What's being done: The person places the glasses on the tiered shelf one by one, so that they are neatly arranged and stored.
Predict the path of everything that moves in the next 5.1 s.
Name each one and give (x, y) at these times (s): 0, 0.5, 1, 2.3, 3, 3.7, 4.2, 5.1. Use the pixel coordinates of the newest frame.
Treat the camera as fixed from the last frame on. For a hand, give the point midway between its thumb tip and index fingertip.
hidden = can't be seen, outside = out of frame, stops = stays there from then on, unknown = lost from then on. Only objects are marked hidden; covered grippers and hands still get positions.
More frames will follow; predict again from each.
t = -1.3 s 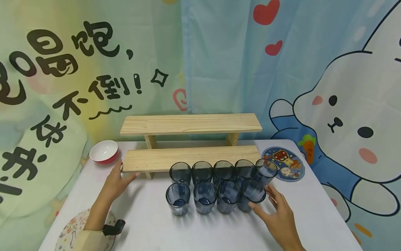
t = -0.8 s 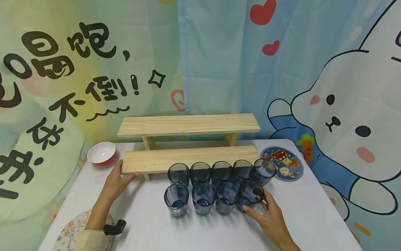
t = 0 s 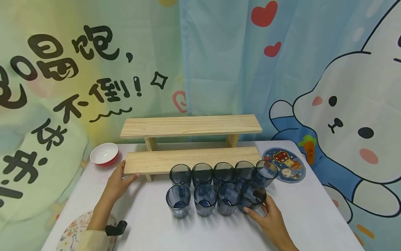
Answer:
blue glass tumbler: (251, 198) (252, 198) (258, 194) (258, 112) (254, 107) stops
right hand: (253, 195) (253, 195) (260, 192) (259, 115) (256, 107) (256, 107) (258, 107) (259, 168)

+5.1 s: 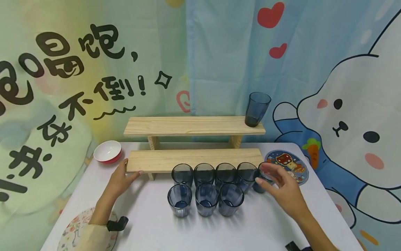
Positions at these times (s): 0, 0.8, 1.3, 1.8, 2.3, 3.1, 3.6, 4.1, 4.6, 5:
blue glass tumbler: (231, 199) (231, 199) (230, 200) (231, 200) (231, 200) (236, 195) (247, 163) (245, 126) (235, 113) (232, 111)
right hand: (262, 170) (236, 196) (234, 196) (233, 197) (234, 196) (239, 188) (250, 160) (247, 124) (237, 112) (237, 107)

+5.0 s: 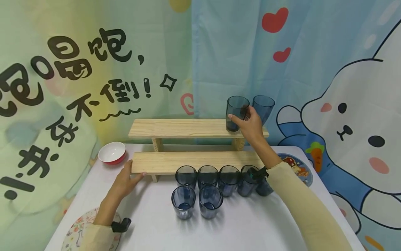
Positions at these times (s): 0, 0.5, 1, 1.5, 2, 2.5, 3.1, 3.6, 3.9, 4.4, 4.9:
right hand: (241, 110) (240, 109) (240, 110) (240, 110) (247, 113) (247, 146) (221, 195) (213, 199) stops

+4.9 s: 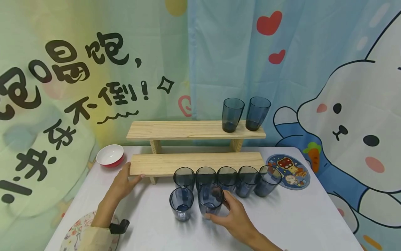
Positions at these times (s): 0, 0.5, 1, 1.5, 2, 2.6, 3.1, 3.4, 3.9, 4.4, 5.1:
blue glass tumbler: (211, 200) (219, 171) (218, 129) (210, 116) (205, 115) stops
right hand: (213, 198) (222, 168) (221, 130) (212, 116) (208, 114) (208, 112) (208, 113) (208, 113) (214, 123) (208, 170) (192, 200)

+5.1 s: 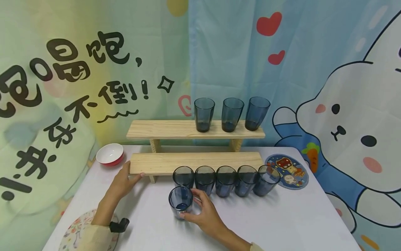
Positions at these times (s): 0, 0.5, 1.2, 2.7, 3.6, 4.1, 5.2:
blue glass tumbler: (181, 203) (181, 202) (180, 206) (178, 126) (175, 116) stops
right hand: (191, 199) (187, 200) (186, 204) (184, 123) (182, 111) (182, 111) (201, 130)

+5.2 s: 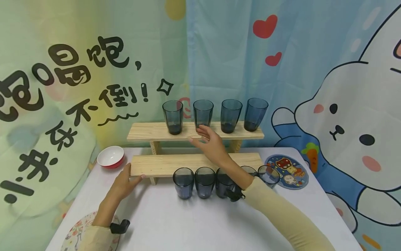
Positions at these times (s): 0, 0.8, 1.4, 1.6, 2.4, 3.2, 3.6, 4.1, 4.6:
blue glass tumbler: (268, 176) (268, 176) (268, 176) (266, 180) (266, 180) (277, 171) (271, 155) (234, 146) (188, 138)
right hand: (200, 131) (277, 159) (273, 177) (269, 177) (268, 178) (278, 169) (273, 156) (236, 146) (193, 139)

